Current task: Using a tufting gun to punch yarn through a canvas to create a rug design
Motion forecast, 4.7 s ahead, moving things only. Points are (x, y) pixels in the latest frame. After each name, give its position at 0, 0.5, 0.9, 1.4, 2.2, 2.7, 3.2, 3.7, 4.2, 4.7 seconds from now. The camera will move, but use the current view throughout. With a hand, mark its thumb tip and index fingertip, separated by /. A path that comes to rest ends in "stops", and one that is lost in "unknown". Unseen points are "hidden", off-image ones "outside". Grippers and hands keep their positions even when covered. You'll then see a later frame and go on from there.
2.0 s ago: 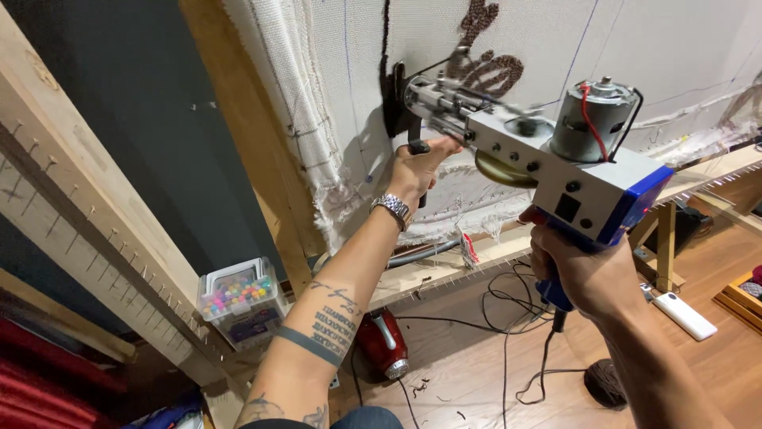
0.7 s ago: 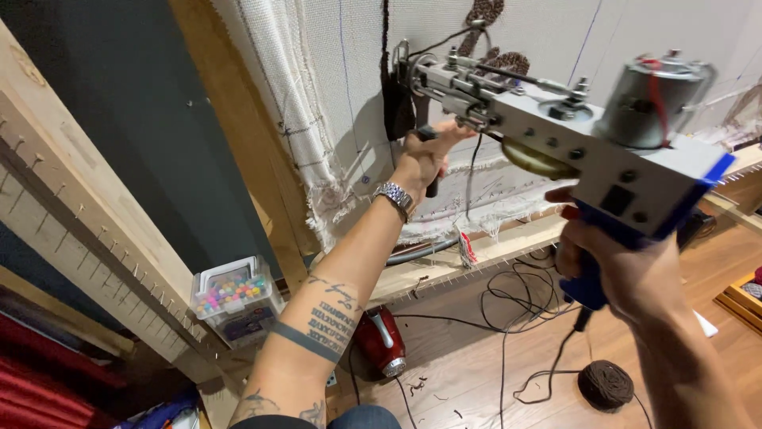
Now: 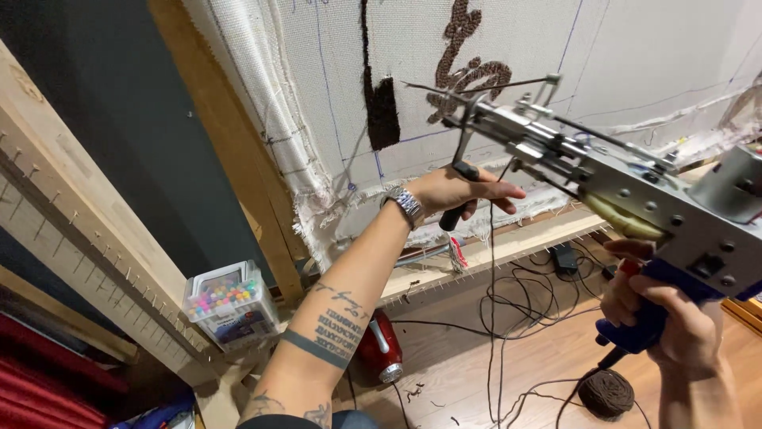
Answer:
silver and blue tufting gun: (667, 214) (718, 217) (734, 222) (742, 230) (714, 232) (706, 239) (702, 237) (685, 238) (613, 250) (619, 253)
left hand: (510, 187)/(521, 198) (427, 132)/(409, 118) (401, 107)/(399, 106) (393, 94)/(389, 88) (387, 57)/(385, 66) (423, 195)/(406, 126) (417, 188)/(396, 121) (460, 231)/(449, 175) (498, 242)/(496, 238) (496, 247)/(489, 245)
right hand: (638, 282)/(607, 251) (691, 281)/(653, 246) (700, 289)/(668, 276) (708, 301)/(672, 278) (687, 305)/(675, 301) (685, 311)/(657, 294) (683, 312)/(652, 279) (668, 310)/(640, 289) (619, 322)/(594, 286) (611, 318)/(588, 290)

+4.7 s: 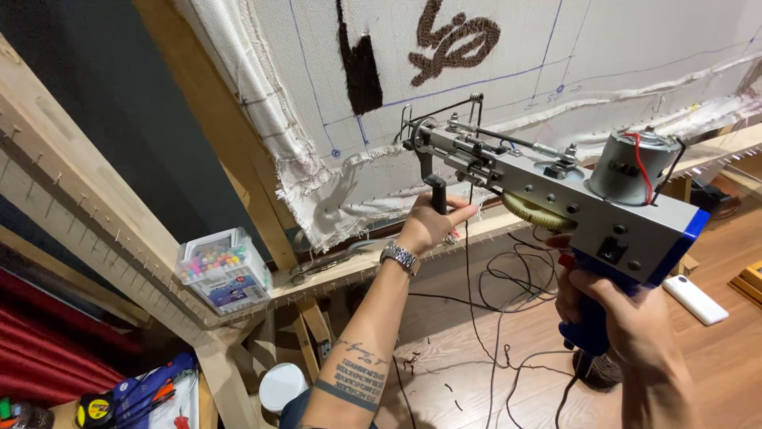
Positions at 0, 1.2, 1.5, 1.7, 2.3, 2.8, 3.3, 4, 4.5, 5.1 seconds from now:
silver and blue tufting gun: (592, 212) (539, 199) (536, 199) (535, 202) (538, 204) (536, 199) (537, 203) (532, 195) (530, 204) (557, 198)
left hand: (475, 211)/(470, 209) (459, 186)/(455, 176) (457, 185)/(453, 176) (455, 187)/(452, 176) (456, 185)/(452, 175) (456, 184)/(453, 175) (456, 186)/(451, 175) (453, 182)/(450, 172) (451, 186)/(448, 175) (457, 185)/(420, 204)
right hand: (572, 274)/(554, 248) (506, 248)/(500, 230) (508, 250)/(499, 232) (507, 251)/(503, 234) (506, 250)/(496, 234) (504, 246)/(496, 232) (506, 253)/(499, 236) (502, 245)/(491, 230) (500, 253)/(493, 237) (523, 258)/(509, 238)

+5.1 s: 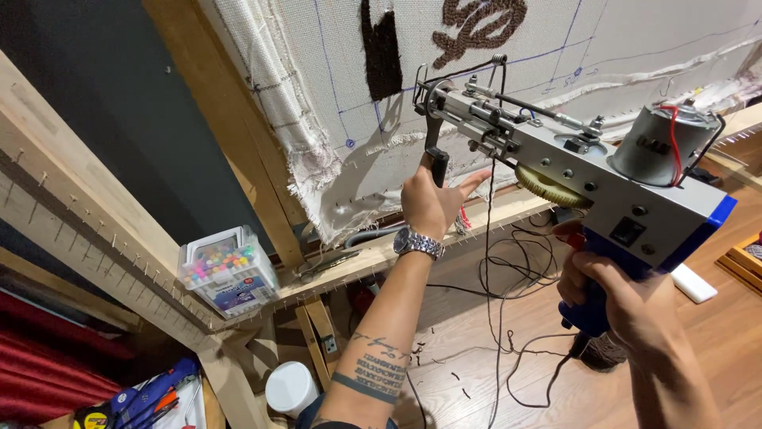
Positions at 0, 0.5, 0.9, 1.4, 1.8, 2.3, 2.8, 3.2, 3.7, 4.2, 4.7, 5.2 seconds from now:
silver and blue tufting gun: (605, 191) (585, 199) (578, 199) (571, 199) (567, 193) (580, 205) (577, 197) (573, 193) (542, 176) (529, 173) (519, 168) (523, 165)
left hand: (484, 177)/(444, 198) (465, 166)/(435, 202) (463, 167)/(439, 200) (464, 165)/(438, 201) (425, 161)/(442, 168) (467, 168)/(448, 174) (428, 177)/(445, 172) (430, 163)/(435, 203) (449, 158)/(433, 158) (410, 146)/(405, 158) (408, 147)/(402, 161) (403, 135)/(399, 150)
right hand: (578, 257)/(556, 235) (556, 256)/(542, 238) (549, 260)/(536, 238) (546, 258)/(534, 238) (539, 256)/(529, 236) (552, 261)/(539, 239) (549, 252)/(536, 234) (546, 252)/(536, 232) (526, 243)/(520, 220) (510, 222)/(502, 215) (500, 215)/(496, 251) (502, 212)/(495, 210)

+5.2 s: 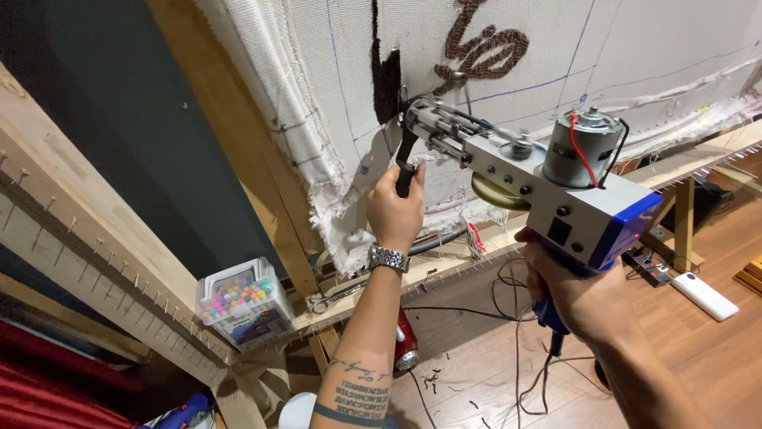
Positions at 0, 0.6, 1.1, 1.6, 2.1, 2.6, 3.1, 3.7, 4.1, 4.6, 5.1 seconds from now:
silver and blue tufting gun: (547, 197) (545, 195) (549, 183) (550, 192) (551, 177) (553, 173) (553, 166) (554, 163) (558, 149) (628, 181) (680, 236)
left hand: (421, 168)/(417, 181) (424, 165)/(415, 174) (423, 156)/(414, 174) (424, 157)/(417, 171) (423, 145)/(415, 168) (425, 141)/(420, 155) (421, 136)/(413, 161) (422, 129)/(413, 153) (422, 121)/(409, 150) (476, 144)/(489, 145) (530, 208)/(540, 206)
right hand: (529, 246)/(522, 244) (524, 246)/(523, 243) (526, 235)/(521, 234) (523, 247)/(518, 237) (522, 232)/(514, 229) (527, 231)/(513, 219) (527, 227)/(521, 225) (525, 225)/(512, 217) (525, 216)/(520, 214) (597, 246)/(582, 219) (664, 303)/(638, 273)

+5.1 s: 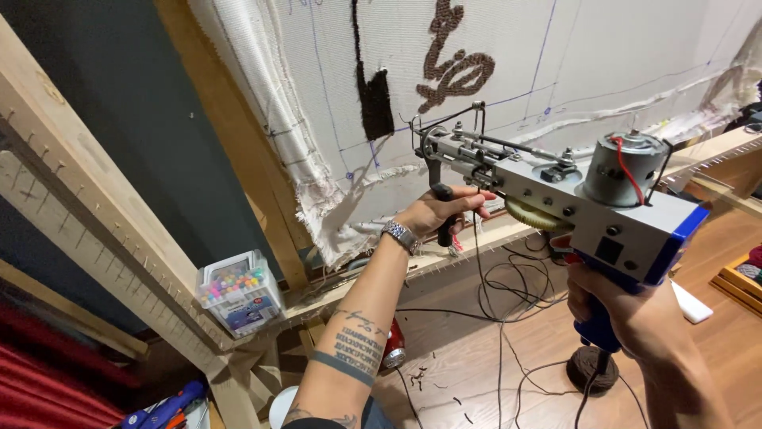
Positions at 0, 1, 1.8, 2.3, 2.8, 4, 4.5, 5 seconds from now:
silver and blue tufting gun: (592, 217) (597, 220) (547, 152) outside outside hidden outside outside
left hand: (481, 198)/(493, 199) (473, 204)/(487, 211) (460, 116)/(464, 127) outside outside outside outside outside
right hand: (572, 267)/(557, 246) (645, 296)/(582, 254) (651, 276)/(658, 287) outside unknown

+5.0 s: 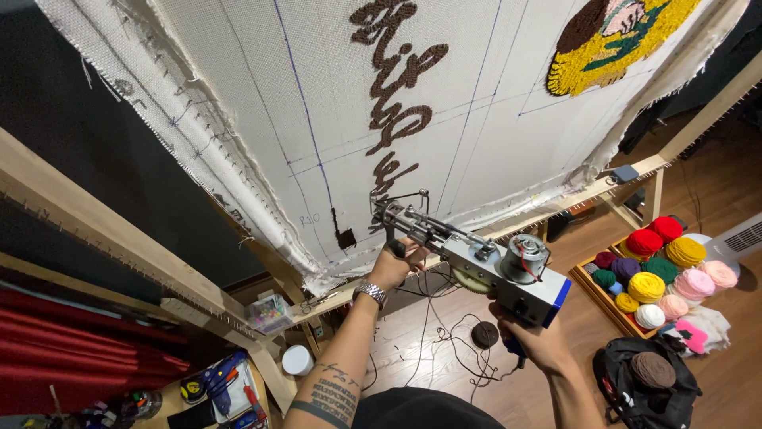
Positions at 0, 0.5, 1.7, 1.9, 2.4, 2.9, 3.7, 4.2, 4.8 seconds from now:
silver and blue tufting gun: (500, 278) (557, 276) (545, 278) (541, 277) (549, 265) (551, 258) (544, 251) (550, 261) (528, 263)
left hand: (427, 255)/(427, 251) (460, 243)/(448, 234) (457, 250)/(446, 245) (457, 246)/(443, 243) (373, 250)/(371, 251) (357, 245)/(357, 248) (357, 245)/(354, 247) (371, 247)/(370, 253) (439, 257)/(441, 229)
right hand: (501, 320)/(500, 301) (541, 312)/(535, 303) (538, 310)/(537, 308) (535, 313)/(533, 313) (536, 302)/(532, 286) (535, 296)/(532, 280) (531, 293)/(527, 277) (535, 303)/(531, 285) (516, 301)/(517, 296)

